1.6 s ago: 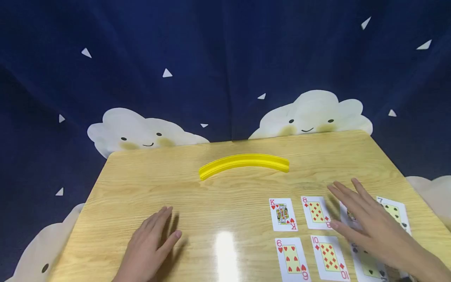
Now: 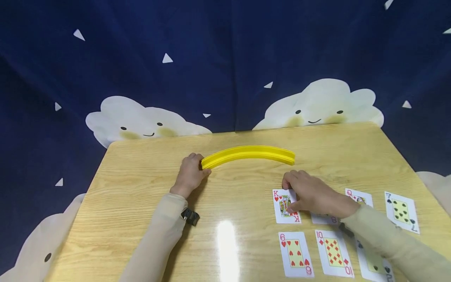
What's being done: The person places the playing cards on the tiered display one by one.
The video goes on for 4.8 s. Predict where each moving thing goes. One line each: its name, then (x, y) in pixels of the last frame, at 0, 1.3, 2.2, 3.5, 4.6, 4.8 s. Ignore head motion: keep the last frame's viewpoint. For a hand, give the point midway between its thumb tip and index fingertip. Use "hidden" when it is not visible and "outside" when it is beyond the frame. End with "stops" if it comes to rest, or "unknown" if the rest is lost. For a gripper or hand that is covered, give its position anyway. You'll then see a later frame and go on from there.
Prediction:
king of hearts card: (286, 206) (232, 156) (212, 148) stops
right hand: (287, 200) (239, 149) (218, 142) (215, 143) (246, 157) (251, 166)

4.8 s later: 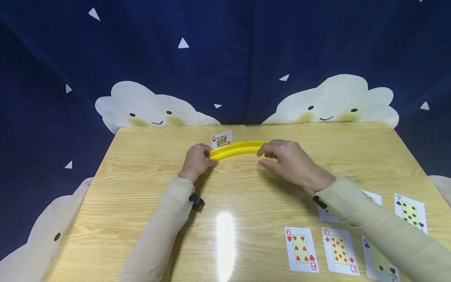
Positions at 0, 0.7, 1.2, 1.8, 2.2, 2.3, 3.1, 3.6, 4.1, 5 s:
six of hearts card: (300, 248) (300, 248) (300, 248) (300, 248) (300, 246) (300, 246) (291, 247) (264, 205) (247, 171) (223, 148)
right hand: (261, 160) (283, 188) (293, 216) (297, 233) (298, 235) (298, 236) (289, 230) (266, 193) (249, 161) (224, 142)

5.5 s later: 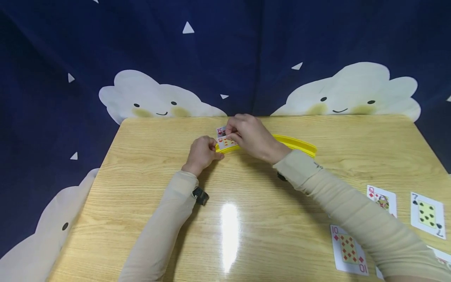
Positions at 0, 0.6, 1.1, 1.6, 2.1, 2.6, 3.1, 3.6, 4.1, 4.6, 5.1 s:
right hand: (229, 136) (231, 137) (231, 137) (232, 135) (234, 133) (243, 142) (254, 146) (275, 150) (290, 157) (303, 166) (324, 176)

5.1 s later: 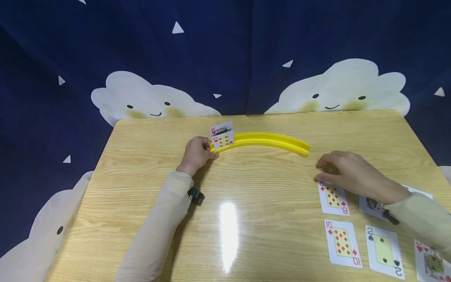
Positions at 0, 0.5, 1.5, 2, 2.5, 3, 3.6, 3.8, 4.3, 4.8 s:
eight of diamonds card: (333, 197) (333, 197) (334, 194) (317, 189) (290, 163) (267, 139) (254, 127) (250, 125) (246, 125) (244, 127)
right hand: (317, 172) (323, 184) (327, 186) (321, 177) (296, 153) (272, 130) (257, 119) (253, 118) (245, 119) (243, 122)

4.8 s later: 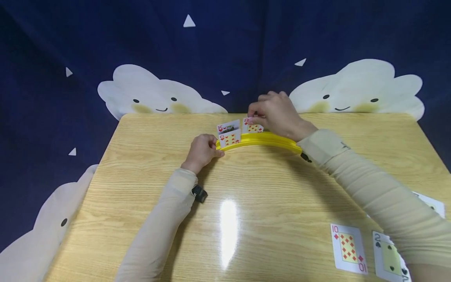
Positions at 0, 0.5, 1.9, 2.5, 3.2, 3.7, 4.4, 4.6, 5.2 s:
ten of diamonds card: (348, 248) (348, 248) (348, 248) (348, 248) (348, 248) (348, 248) (348, 248) (350, 249) (339, 239)
right hand: (251, 121) (251, 122) (286, 135) (313, 163) (333, 216) (343, 236) (344, 237) (345, 233) (342, 223)

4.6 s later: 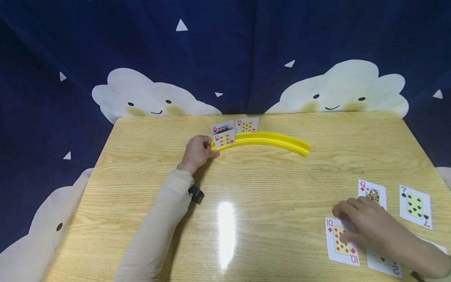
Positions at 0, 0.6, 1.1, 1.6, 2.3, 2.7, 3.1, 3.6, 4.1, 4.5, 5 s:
ten of diamonds card: (342, 241) (331, 231) (311, 197) (289, 174) (265, 151) (255, 140) (250, 135) stops
right hand: (337, 227) (334, 217) (320, 190) (294, 167) (270, 145) (258, 135) (252, 129) (250, 128) (249, 130) stops

